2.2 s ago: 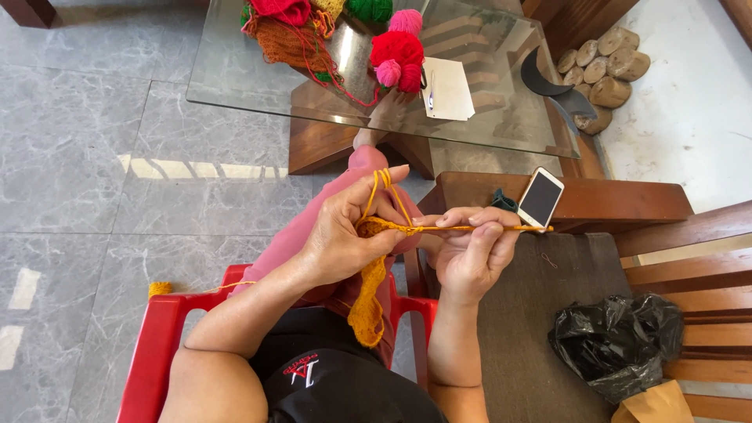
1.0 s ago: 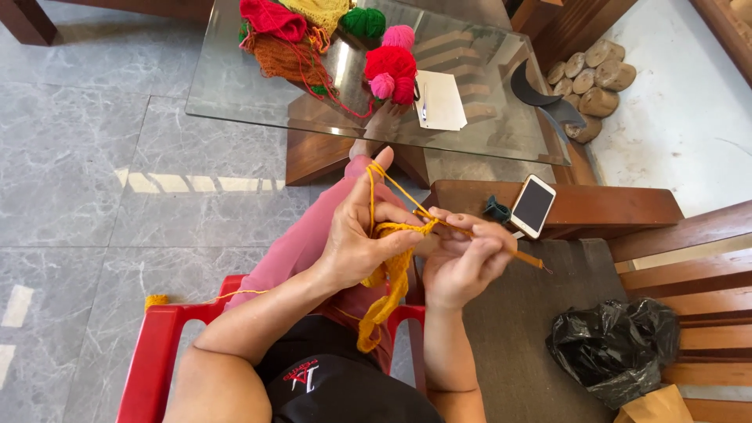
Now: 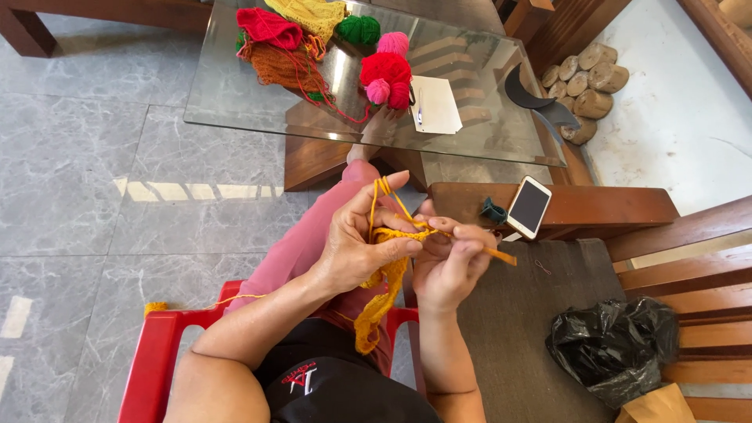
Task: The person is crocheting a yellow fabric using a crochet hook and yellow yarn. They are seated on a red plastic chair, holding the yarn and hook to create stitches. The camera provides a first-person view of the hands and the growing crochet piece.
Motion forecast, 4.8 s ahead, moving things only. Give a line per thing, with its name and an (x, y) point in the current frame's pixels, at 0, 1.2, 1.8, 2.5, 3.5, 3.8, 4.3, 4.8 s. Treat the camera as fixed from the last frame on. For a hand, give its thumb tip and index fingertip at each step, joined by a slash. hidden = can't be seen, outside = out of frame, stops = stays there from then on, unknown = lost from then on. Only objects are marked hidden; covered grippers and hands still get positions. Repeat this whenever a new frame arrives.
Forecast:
orange crochet hook: (463, 241) (431, 271) (457, 270) (466, 245) (434, 250) (458, 253) (433, 246) (475, 264)
left hand: (418, 248)/(401, 174) (404, 236)/(395, 179) (406, 243)/(403, 184) (419, 251)/(415, 201) (425, 238)/(411, 170) (415, 238)/(401, 165) (421, 236)/(403, 173) (416, 235)/(406, 179)
right hand: (480, 247)/(461, 234) (417, 269)/(421, 250) (464, 289)/(450, 263) (473, 253)/(453, 239) (420, 248)/(428, 242) (466, 265)/(450, 245) (421, 250)/(427, 240) (487, 276)/(471, 257)

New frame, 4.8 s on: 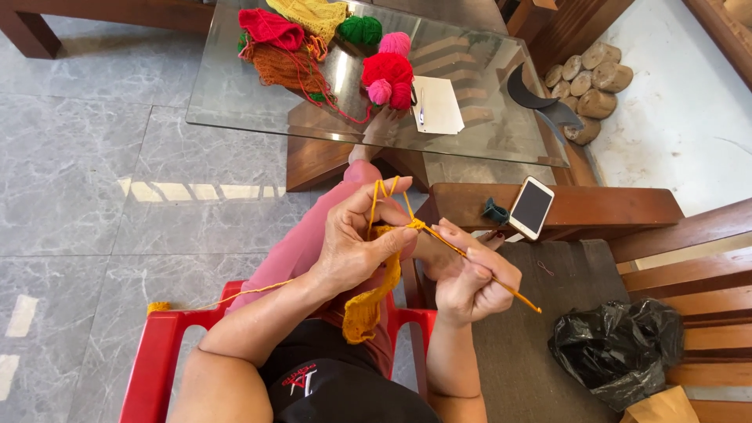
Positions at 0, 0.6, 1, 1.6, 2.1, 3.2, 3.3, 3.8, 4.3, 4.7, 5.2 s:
orange crochet hook: (476, 264) (482, 256) (475, 236) (473, 249) (461, 254) (464, 271) (463, 267) (465, 268) (465, 278) (472, 276) (480, 249)
yellow crochet piece: (372, 296) (369, 297) (389, 278) (395, 289) (384, 289) (370, 291) (370, 290) (372, 287) (370, 288) (370, 293) (375, 297)
left hand: (416, 235)/(406, 179) (418, 237)/(416, 193) (411, 233)/(415, 209) (433, 233)/(413, 163) (414, 229)/(402, 168) (416, 243)/(412, 178) (422, 245)/(415, 176) (417, 234)/(410, 179) (400, 229)/(396, 190) (399, 233)/(401, 195) (411, 239)/(413, 203)
right hand: (488, 277)/(472, 258) (498, 263)/(476, 252) (500, 240)/(481, 235) (488, 254)/(473, 244) (463, 265)/(456, 244) (463, 284)/(455, 263) (462, 280)/(455, 259) (469, 282)/(462, 260) (468, 289)/(463, 270) (475, 285)/(466, 268) (496, 251)/(481, 244)

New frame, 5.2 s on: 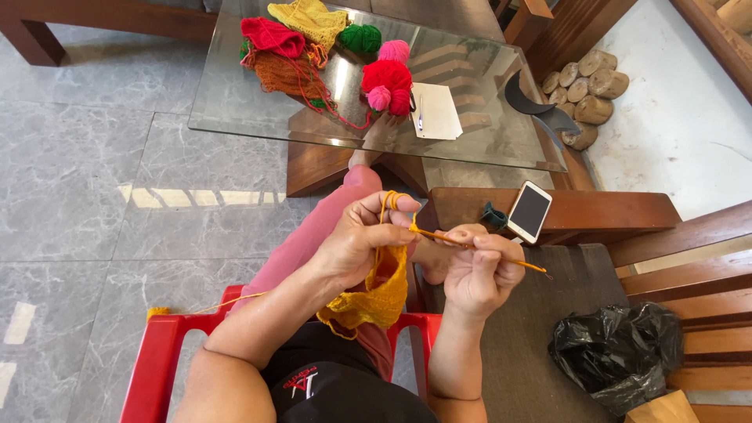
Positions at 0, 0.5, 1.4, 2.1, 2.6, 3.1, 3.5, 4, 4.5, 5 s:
orange crochet hook: (479, 250) (474, 253) (466, 278) (466, 227) (474, 231) (482, 244) (485, 245) (486, 251) (460, 265) (478, 261)
yellow crochet piece: (376, 298) (376, 295) (365, 301) (379, 294) (384, 283) (410, 280) (420, 280) (416, 291) (394, 302) (393, 292)
left hand: (412, 241)/(414, 206) (406, 230)/(406, 199) (396, 249)/(417, 222) (428, 237)/(426, 204) (404, 219)/(405, 206) (369, 214)/(411, 179) (412, 237)/(414, 208) (413, 294)/(423, 165) (444, 247)/(396, 162) (435, 240)/(397, 156)
right hand: (495, 253)/(480, 246) (479, 257)/(470, 245) (465, 290)/(455, 278) (486, 235)/(470, 222) (497, 233)/(486, 222) (508, 239)/(499, 232) (514, 237)/(508, 228) (514, 244)/(505, 235) (458, 272)/(455, 260) (478, 263)/(473, 246)

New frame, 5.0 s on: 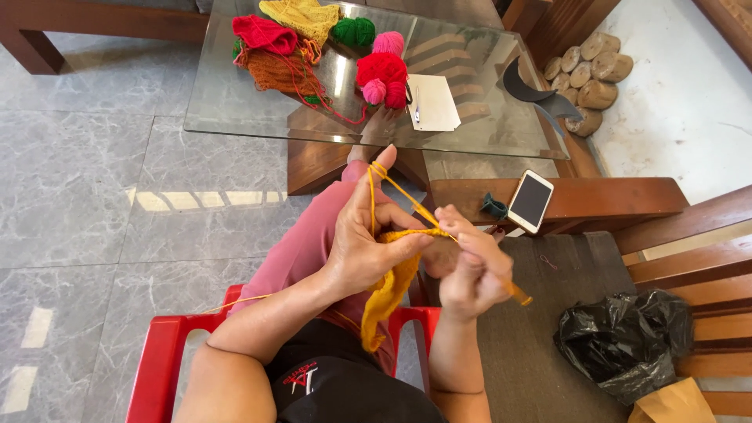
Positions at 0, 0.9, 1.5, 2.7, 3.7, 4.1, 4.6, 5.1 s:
orange crochet hook: (472, 255) (486, 248) (485, 253) (463, 269) (466, 273) (484, 260) (468, 250) (490, 244)
yellow crochet piece: (388, 289) (374, 284) (370, 289) (392, 279) (375, 281) (369, 282) (386, 288) (407, 274)
left hand: (428, 236)/(387, 151) (414, 244)/(411, 178) (406, 246)/(410, 177) (413, 220)/(399, 178) (415, 232)/(401, 162) (409, 238)/(416, 183) (428, 241)/(425, 186) (400, 231)/(382, 251)
right hand: (471, 257)/(467, 240) (509, 251)/(484, 244) (500, 254)/(474, 249) (462, 266)/(452, 249) (474, 287)/(467, 263) (506, 268)/(487, 257) (469, 253)/(456, 237) (521, 250)/(498, 240)

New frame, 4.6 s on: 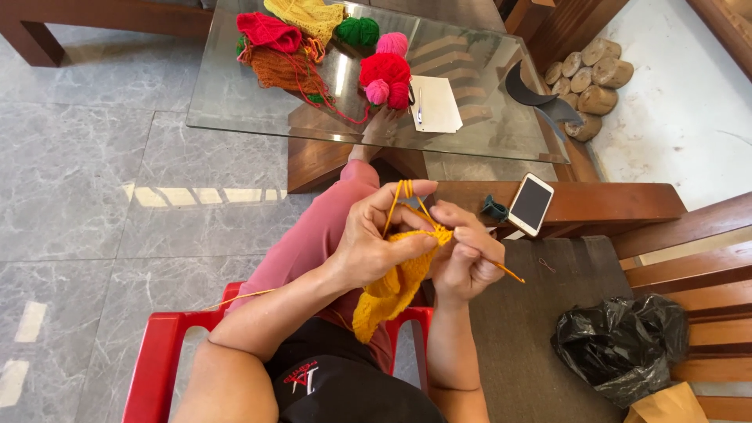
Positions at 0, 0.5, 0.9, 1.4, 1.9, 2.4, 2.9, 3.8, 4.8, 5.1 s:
orange crochet hook: (472, 251) (494, 245) (496, 246) (477, 251) (445, 260) (495, 260) (481, 282) (464, 257) (478, 271) (474, 271)
yellow crochet piece: (390, 288) (410, 274) (412, 270) (400, 281) (385, 289) (377, 290) (365, 294) (382, 287) (362, 286) (368, 291)
left hand: (432, 242)/(431, 186) (405, 231)/(387, 251) (394, 238)/(384, 142) (403, 277)/(406, 144) (431, 244)/(378, 149) (420, 257)/(386, 150) (413, 245)/(400, 148) (422, 234)/(379, 135) (407, 251)/(418, 178) (392, 246)/(424, 192)
right hand: (473, 254)/(460, 238) (524, 252)/(502, 242) (525, 250)/(504, 242) (502, 260)/(485, 246) (426, 262)/(436, 253) (512, 269)/(492, 253) (490, 297)/(468, 274) (461, 271)/(454, 249) (478, 279)/(468, 264) (476, 282)/(464, 268)

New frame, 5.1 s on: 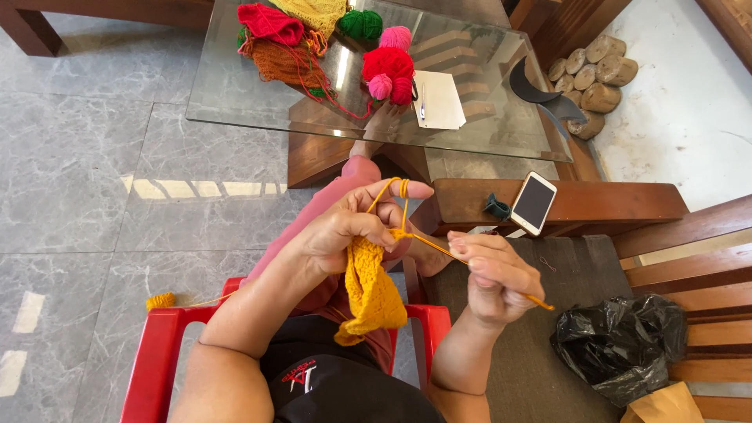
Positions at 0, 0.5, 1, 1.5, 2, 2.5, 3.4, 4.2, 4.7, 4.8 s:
orange crochet hook: (479, 270) (480, 239) (483, 231) (490, 235) (487, 237) (474, 260) (486, 243) (488, 259) (437, 249) (457, 261)
yellow crochet piece: (371, 289) (376, 285) (402, 274) (410, 279) (408, 277) (392, 281) (382, 280) (370, 280) (385, 272) (382, 277)
left hand: (396, 244)/(430, 189) (425, 247)/(425, 175) (404, 221)/(401, 229) (389, 221)/(371, 140) (418, 233)/(407, 151) (424, 243)/(389, 148) (424, 249)/(399, 152) (409, 240)/(400, 158) (412, 229)/(388, 154) (410, 236)/(392, 157)
right hand: (481, 281)/(469, 267) (489, 243)/(470, 230) (514, 232)/(493, 226) (517, 234)/(495, 227) (514, 237)/(493, 230) (475, 249)/(466, 247) (507, 248)/(491, 233) (502, 261)/(481, 249) (429, 262)/(430, 247) (452, 275)/(442, 252)

